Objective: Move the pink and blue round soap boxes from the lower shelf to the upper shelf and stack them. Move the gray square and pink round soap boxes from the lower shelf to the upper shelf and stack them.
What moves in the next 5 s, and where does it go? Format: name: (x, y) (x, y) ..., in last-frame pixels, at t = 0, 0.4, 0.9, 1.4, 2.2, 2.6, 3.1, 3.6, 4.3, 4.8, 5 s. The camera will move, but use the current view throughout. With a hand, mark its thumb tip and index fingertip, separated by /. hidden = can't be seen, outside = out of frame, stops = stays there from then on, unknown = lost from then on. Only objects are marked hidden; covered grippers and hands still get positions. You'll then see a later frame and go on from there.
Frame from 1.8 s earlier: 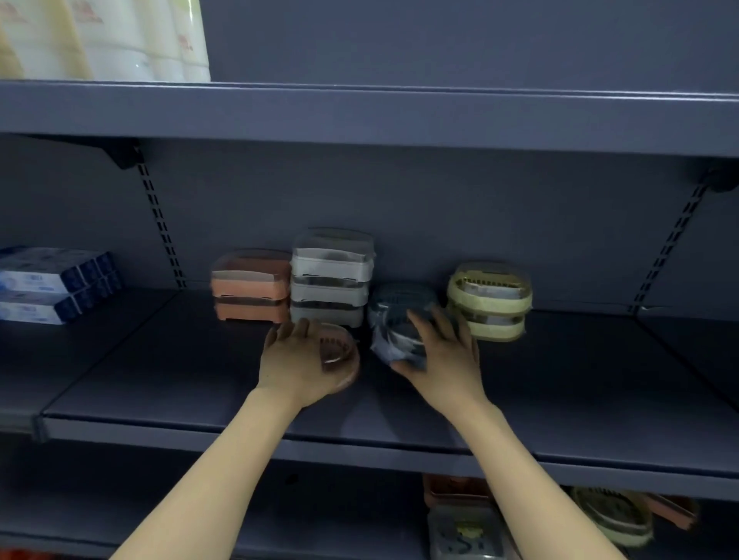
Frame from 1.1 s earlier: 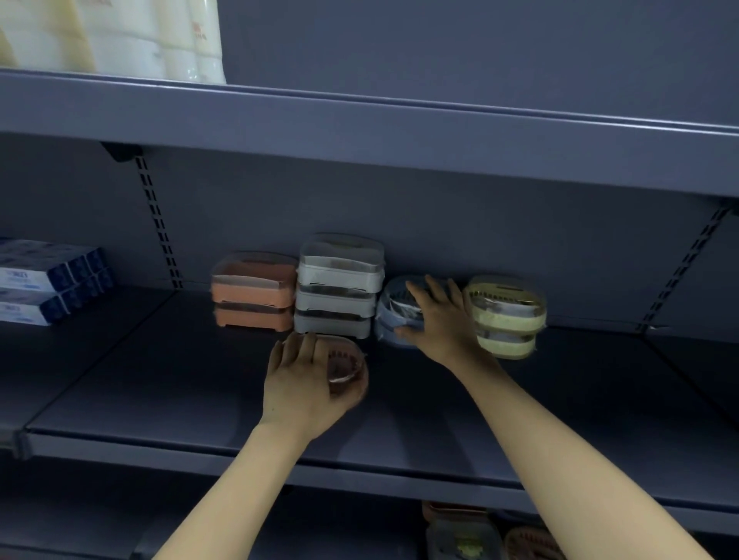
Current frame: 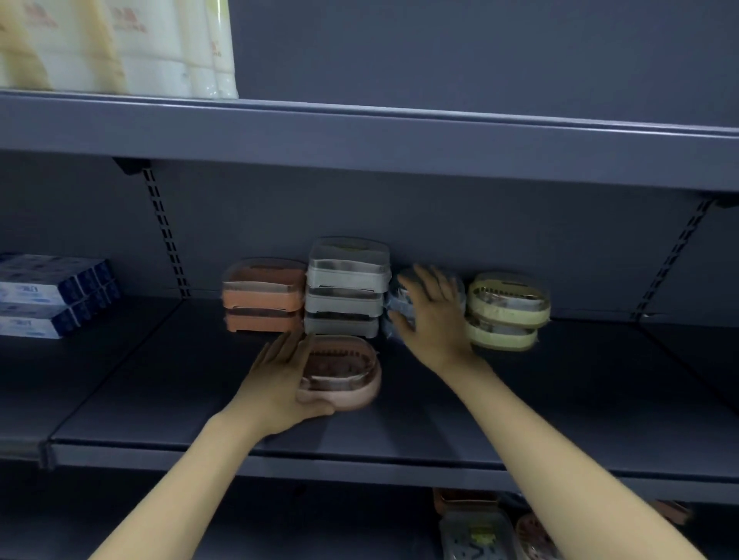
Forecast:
pink round soap box: (338, 371) (354, 371) (489, 382) (589, 376) (561, 327) (567, 328) stops
left hand: (341, 409)/(316, 323) (355, 403)/(347, 337) (494, 410)/(485, 344) (612, 391)/(605, 344) (563, 390)/(555, 343) (576, 379)/(562, 338) (560, 400)/(536, 368) (452, 500)/(428, 453) outside outside/(523, 539) outside/(517, 532)
right hand: (391, 308)/(401, 275) (339, 400)/(336, 358) (495, 408)/(483, 367) (610, 392)/(592, 358) (585, 336)/(583, 307) (588, 335)/(587, 305) (577, 358)/(572, 325) (552, 461)/(549, 437) outside outside outside/(585, 544)

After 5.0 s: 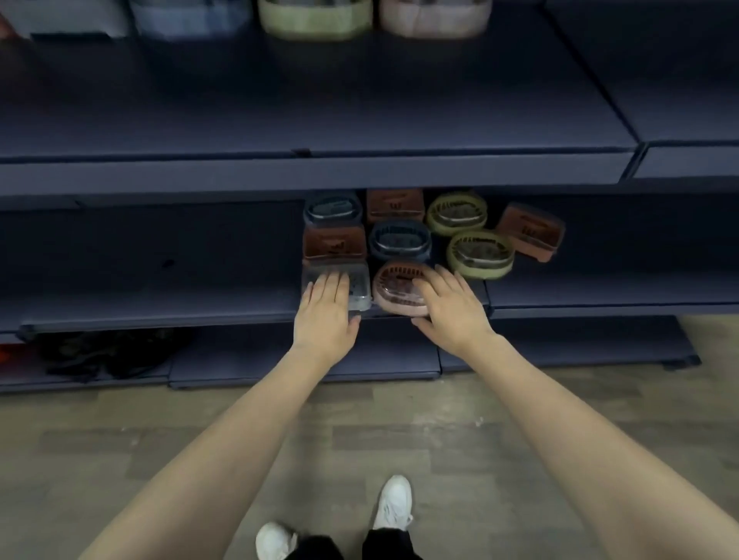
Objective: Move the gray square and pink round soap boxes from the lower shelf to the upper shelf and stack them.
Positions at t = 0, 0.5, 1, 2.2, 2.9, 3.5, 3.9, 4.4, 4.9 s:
gray square soap box: (337, 286) (340, 289) (339, 291) (278, 213) (271, 132) (286, 105) (293, 88) (296, 77) (296, 80)
pink round soap box: (404, 288) (401, 287) (404, 289) (401, 229) (405, 128) (408, 99) (409, 81) outside outside
left hand: (359, 309)/(342, 266) (352, 307)/(334, 256) (340, 314)/(334, 263) (277, 277)/(242, 140) (279, 181)/(239, 12) (307, 104)/outside (314, 83)/outside (322, 66)/outside (325, 63)/outside
right hand: (413, 312)/(414, 271) (394, 323)/(402, 273) (404, 329)/(400, 277) (402, 323)/(409, 213) (388, 179)/(389, 36) (371, 118)/(384, 23) (364, 94)/(390, 17) outside outside

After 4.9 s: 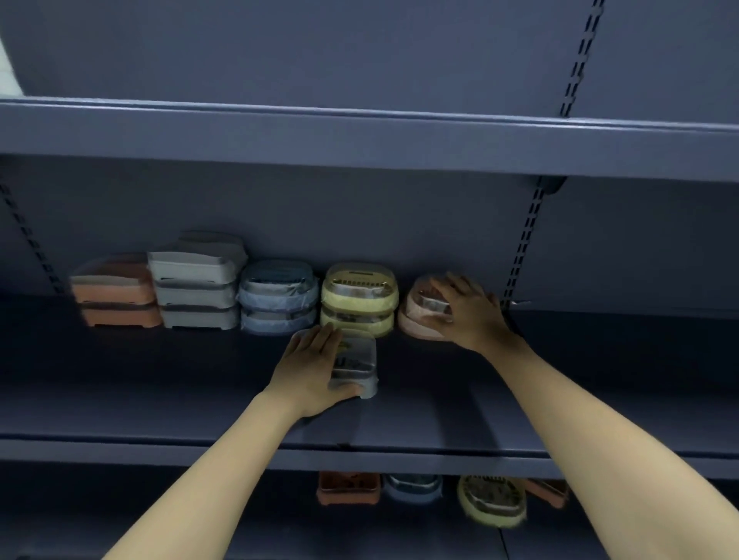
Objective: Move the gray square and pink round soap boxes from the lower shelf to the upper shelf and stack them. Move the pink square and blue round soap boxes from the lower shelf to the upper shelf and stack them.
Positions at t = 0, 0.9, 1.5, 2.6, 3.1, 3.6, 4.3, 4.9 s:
gray square soap box: (341, 364) (343, 359) (278, 337) (172, 242) (191, 232) stops
left hand: (366, 381)/(343, 319) (364, 380)/(344, 312) (294, 361)/(281, 291) (189, 268)/(179, 204) (208, 254)/(205, 206) (209, 250)/(204, 202) (217, 330)/(214, 281) (275, 435)/(281, 393)
right hand: (424, 314)/(435, 274) (412, 301)/(426, 253) (343, 292)/(356, 275) (250, 314)/(260, 285) (256, 317)/(259, 292) (244, 310)/(250, 279) (228, 352)/(252, 319) (288, 433)/(308, 397)

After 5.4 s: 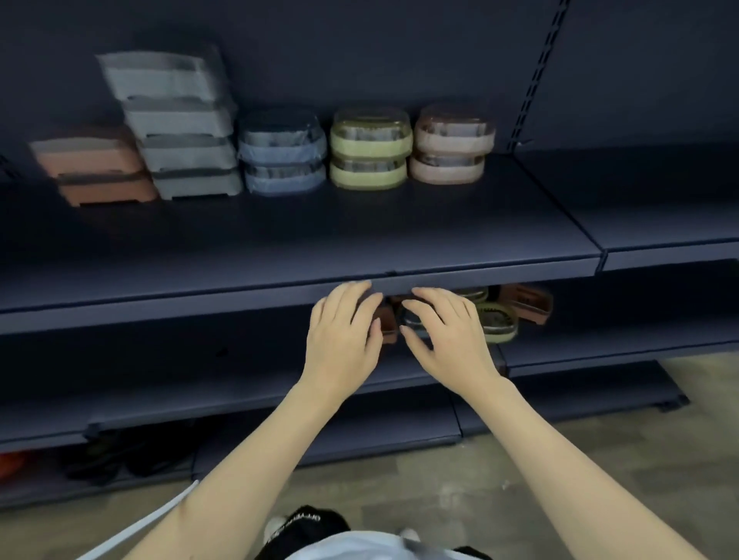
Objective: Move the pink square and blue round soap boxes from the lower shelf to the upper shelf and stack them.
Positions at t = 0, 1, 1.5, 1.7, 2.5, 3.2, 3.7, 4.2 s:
pink square soap box: (385, 326) (373, 325) (371, 329) (371, 341) (359, 350) (287, 280) (276, 244) (263, 222)
blue round soap box: (413, 320) (419, 320) (419, 323) (424, 335) (434, 343) (379, 271) (361, 234) (344, 213)
left hand: (375, 318)/(374, 296) (387, 346)/(373, 300) (383, 351)/(372, 306) (383, 363)/(371, 318) (379, 377)/(352, 308) (310, 316)/(283, 224) (295, 273)/(276, 196) (282, 250)/(265, 178)
right hand: (406, 323)/(407, 301) (406, 343)/(407, 301) (406, 342)/(406, 307) (408, 355)/(407, 319) (414, 366)/(412, 312) (355, 303)/(352, 229) (337, 263)/(334, 200) (310, 245)/(322, 186)

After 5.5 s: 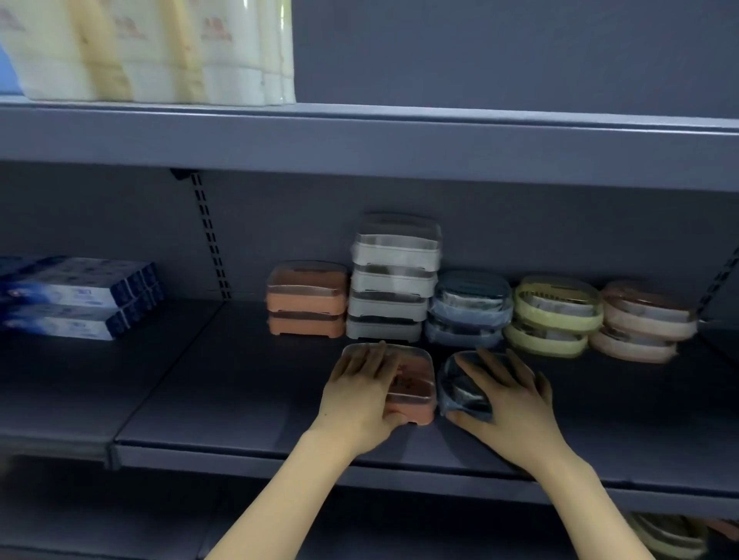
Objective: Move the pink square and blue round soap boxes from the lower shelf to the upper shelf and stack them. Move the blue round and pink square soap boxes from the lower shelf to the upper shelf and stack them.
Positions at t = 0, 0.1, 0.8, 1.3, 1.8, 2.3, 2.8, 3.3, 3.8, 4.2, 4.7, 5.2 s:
pink square soap box: (393, 382) (369, 379) (294, 278) (309, 267) (313, 264) (304, 267) stops
blue round soap box: (479, 387) (457, 382) (408, 367) (413, 367) (428, 357) (481, 286) (479, 275) (478, 272) (485, 273) stops
left hand: (413, 405)/(401, 337) (392, 404)/(380, 336) (305, 295)/(295, 234) (319, 286)/(314, 233) (327, 281)/(320, 234) (363, 273)/(370, 217) (392, 281)/(392, 227) (391, 285)/(389, 231) (427, 374)/(414, 323) (483, 442)/(474, 386) (610, 481)/(581, 424) outside
right hand: (453, 414)/(456, 352) (429, 408)/(434, 345) (372, 386)/(391, 331) (370, 388)/(391, 347) (395, 373)/(411, 323) (454, 298)/(470, 250) (450, 286)/(462, 242) (448, 286)/(461, 235) (466, 385)/(488, 339) (541, 500)/(566, 448) (702, 540)/(690, 466) outside

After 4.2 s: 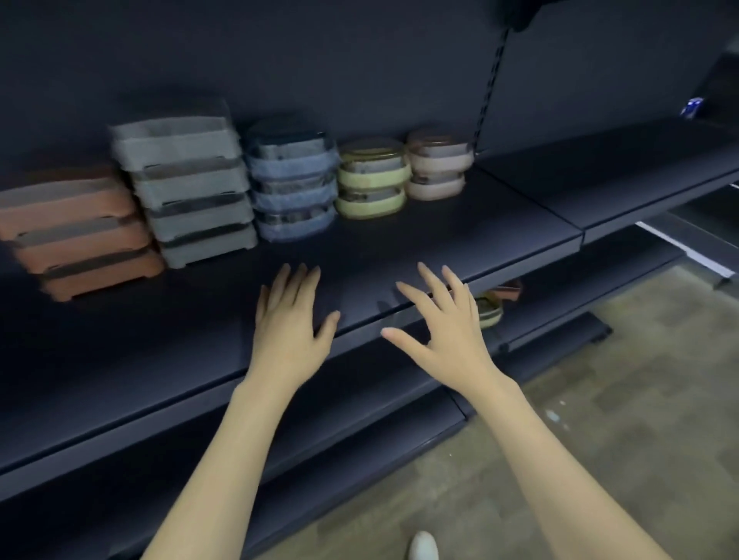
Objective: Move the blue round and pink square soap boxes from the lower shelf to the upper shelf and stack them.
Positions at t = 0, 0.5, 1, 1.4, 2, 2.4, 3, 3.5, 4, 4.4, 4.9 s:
blue round soap box: hidden (376, 322) (376, 322) (376, 322) (376, 322) (370, 315) (391, 343) (457, 372) (519, 363) (468, 350) (374, 310)
pink square soap box: hidden (412, 304) (412, 304) (412, 304) (412, 304) (404, 302) (425, 320) (481, 337) (544, 322) (510, 296) (456, 266)
left hand: (334, 307)/(313, 263) (431, 291)/(405, 259) (513, 332)/(489, 323) (451, 339)/(434, 330) (394, 327)/(369, 307) (383, 325)/(357, 296) (406, 347)/(374, 324) (479, 376)/(428, 350) (560, 377)/(469, 345) (495, 362)/(420, 309) (408, 325)/(342, 270)
right hand: (387, 327)/(398, 281) (486, 300)/(476, 257) (536, 323)/(515, 298) (477, 345)/(461, 329) (406, 332)/(396, 299) (402, 315)/(389, 290) (423, 336)/(409, 310) (494, 376)/(472, 338) (543, 362)/(528, 315) (507, 336)/(498, 283) (458, 311)/(440, 262)

